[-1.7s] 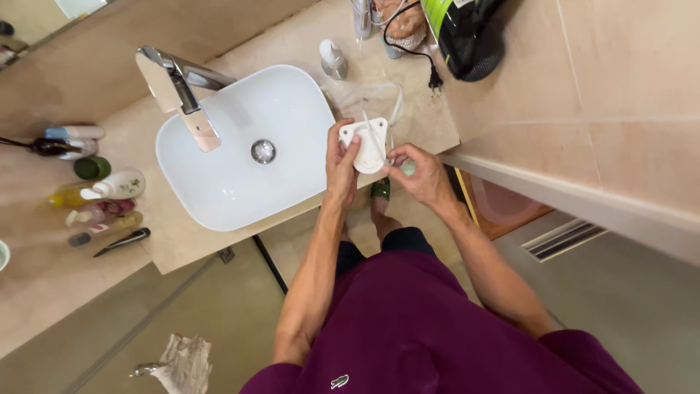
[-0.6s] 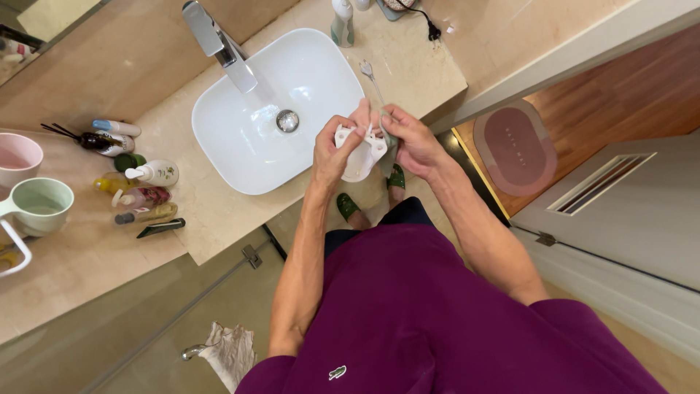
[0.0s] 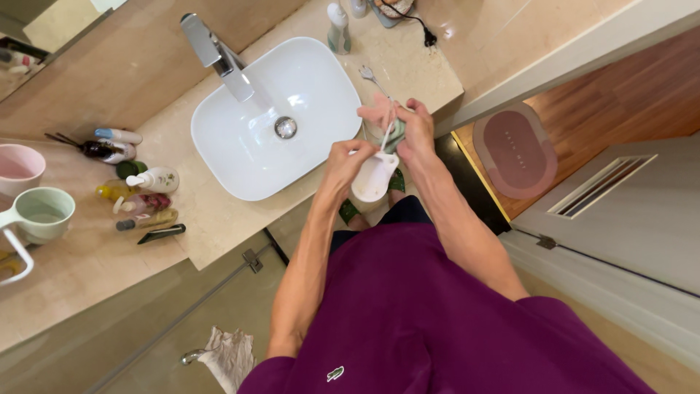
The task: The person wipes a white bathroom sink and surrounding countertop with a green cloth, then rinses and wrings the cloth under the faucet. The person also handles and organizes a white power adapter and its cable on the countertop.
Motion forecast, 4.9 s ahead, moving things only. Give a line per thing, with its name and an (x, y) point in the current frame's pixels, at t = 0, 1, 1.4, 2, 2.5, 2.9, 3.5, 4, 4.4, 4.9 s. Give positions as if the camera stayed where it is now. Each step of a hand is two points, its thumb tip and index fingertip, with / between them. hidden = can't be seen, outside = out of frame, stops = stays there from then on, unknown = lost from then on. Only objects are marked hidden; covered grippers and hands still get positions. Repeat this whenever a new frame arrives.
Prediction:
white power adapter with cable: (374, 176) (362, 169) (360, 167) (343, 231) (261, 305) (321, 208) (363, 202) (375, 190) (370, 214) (322, 260)
green and pink cloth: (386, 124) (368, 138) (366, 144) (406, 101) (423, 81) (379, 104) (398, 108) (395, 122) (390, 132) (403, 94)
left hand: (375, 149)/(379, 152) (365, 145)/(362, 149) (359, 150)/(354, 147) (350, 211)/(351, 209) (265, 287)/(270, 287) (324, 184)/(316, 161) (379, 164)/(373, 168) (379, 149)/(378, 154) (384, 174)/(381, 179) (336, 212)/(332, 217)
right hand: (395, 105)/(404, 99) (386, 136)/(368, 133) (373, 146)/(362, 141) (407, 97)/(399, 90) (433, 56)/(429, 56) (394, 94)/(381, 95) (409, 90)/(399, 104) (416, 109)/(390, 117) (400, 118)/(391, 120) (408, 73)/(395, 79)

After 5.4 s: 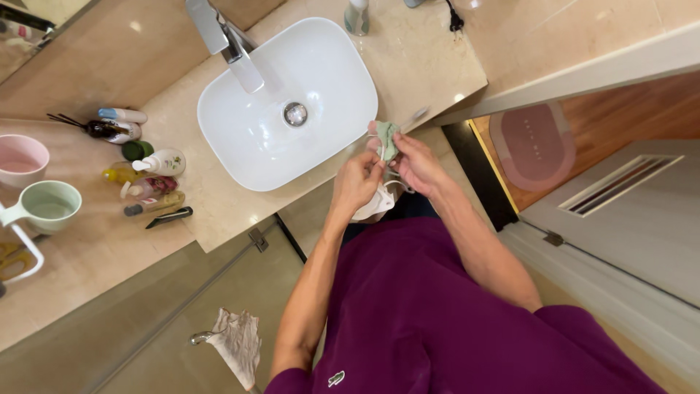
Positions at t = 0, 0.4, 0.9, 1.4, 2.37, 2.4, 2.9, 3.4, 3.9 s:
white power adapter with cable: (375, 202) (376, 220) (333, 264) (316, 268) (388, 178) stops
green and pink cloth: (383, 139) (402, 120) (424, 73) (418, 49) (400, 71) stops
left hand: (382, 164)/(380, 167) (389, 179)/(385, 182) (345, 222)/(343, 223) (327, 229)/(325, 232) (392, 135)/(393, 138) stops
right hand: (399, 135)/(381, 130) (404, 120)/(400, 115) (421, 65)/(414, 65) (434, 28)/(422, 30) (401, 64)/(392, 42) (400, 62)/(393, 39) (397, 60)/(390, 39) (398, 66)/(392, 47) (406, 63)/(396, 51)

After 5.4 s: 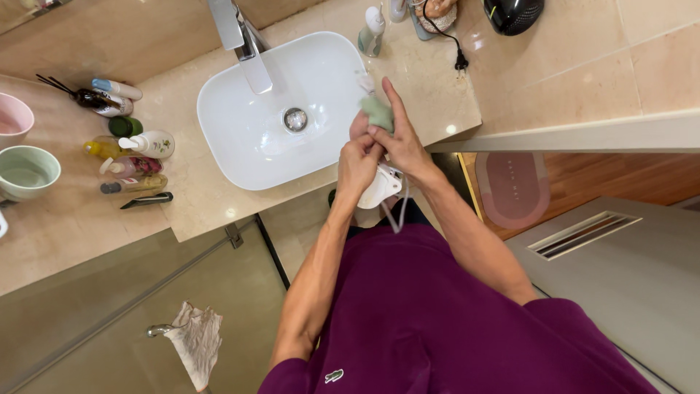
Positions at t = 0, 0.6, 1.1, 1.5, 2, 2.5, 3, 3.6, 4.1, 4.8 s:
white power adapter with cable: (381, 187) (387, 204) (406, 114) (440, 94) (424, 80) (402, 78) (403, 71) (387, 78) (383, 77) (394, 72)
green and pink cloth: (373, 114) (387, 120) (454, 100) (472, 86) (484, 64) (424, 82) (425, 73) (407, 71) (405, 73) (413, 65)
left hand: (382, 145)/(387, 147) (392, 161)/(396, 167) (396, 71)/(405, 86) (435, 62)/(438, 74) (402, 63)/(407, 77) (394, 57)/(394, 61) (378, 49)/(415, 52) (372, 58)/(394, 58) (363, 56)/(386, 57) (366, 50)/(393, 42)
right hand: (372, 129)/(388, 81) (404, 93)/(411, 77) (458, 91)/(449, 82) (461, 93)/(464, 78) (473, 77)/(484, 55) (421, 116)/(430, 70) (415, 111)/(424, 61) (412, 100)/(415, 58) (410, 108)/(415, 69) (411, 104)/(414, 63)

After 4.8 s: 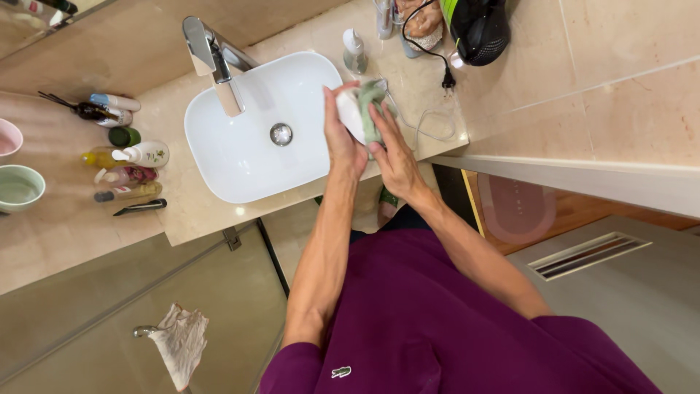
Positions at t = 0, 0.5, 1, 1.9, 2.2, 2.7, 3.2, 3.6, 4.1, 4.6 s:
white power adapter with cable: (352, 114) (359, 119) (364, 125) (380, 145) (383, 150) (365, 147) (370, 143) stops
green and pink cloth: (371, 107) (362, 102) (381, 113) (353, 128) (322, 158) (241, 118) (262, 163) (213, 107) (309, 83) (226, 116)
left hand: (327, 92)/(354, 83) (344, 104)/(349, 81) (343, 100)/(363, 101) (385, 158)/(388, 153) (376, 160)/(379, 153) (372, 174)/(370, 169) (222, 189)/(211, 184) (214, 169)/(190, 171) stops
right hand: (370, 144)/(372, 106) (360, 120)/(364, 82) (384, 117)/(391, 90) (363, 139)/(355, 128) (306, 177)/(310, 165) (241, 144)/(227, 126) (257, 188)/(249, 175) (216, 132)/(194, 118) (297, 113)/(294, 81) (216, 145)/(206, 117)

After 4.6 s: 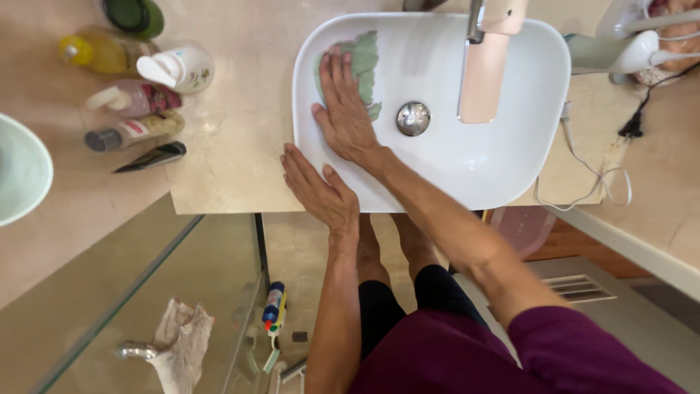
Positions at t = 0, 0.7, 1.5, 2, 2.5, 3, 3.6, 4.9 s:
green and pink cloth: (353, 72) (419, 104) (362, 171) (500, 77) (353, 140) (357, 185) (514, 54) (443, 208)
left hand: (325, 164)/(292, 147) (322, 166)/(290, 149) (322, 171)/(292, 153) (321, 174)/(292, 157) (304, 179)/(296, 143) (274, 178)/(297, 139) (315, 166)/(283, 141) (421, 203)/(419, 197)
right hand: (317, 108)/(323, 61) (414, 139)/(406, 105) (360, 204)/(342, 181) (481, 117)/(477, 81) (347, 180)/(335, 146) (357, 218)/(346, 190) (482, 85)/(499, 44) (484, 206)/(458, 190)

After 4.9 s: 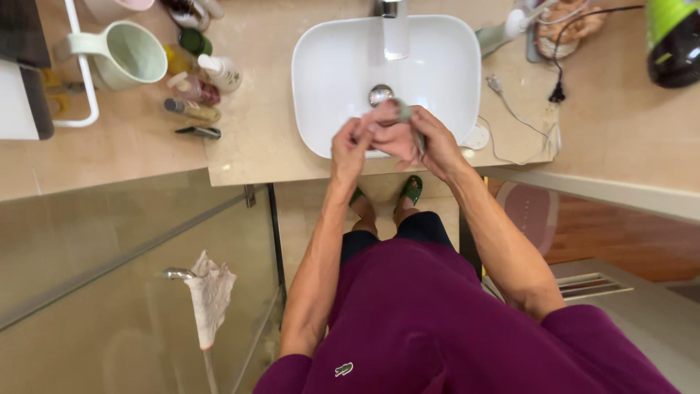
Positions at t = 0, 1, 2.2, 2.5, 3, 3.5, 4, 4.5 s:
green and pink cloth: (390, 129) (367, 108) (390, 137) (388, 120) (385, 98) (378, 92) (377, 97) (379, 106)
left hand: (374, 127)/(375, 128) (339, 110)/(345, 82) (408, 137)/(403, 131) (408, 122)/(400, 119) (384, 105)/(373, 103) (389, 118)/(381, 125) (370, 96)/(362, 97) (375, 86)/(358, 86)
right hand: (414, 116)/(398, 112) (381, 123)/(389, 106) (395, 130)/(375, 115) (394, 107)/(369, 85) (392, 114)/(373, 88) (395, 101)/(367, 80) (382, 98)/(389, 100) (382, 107)/(389, 93)

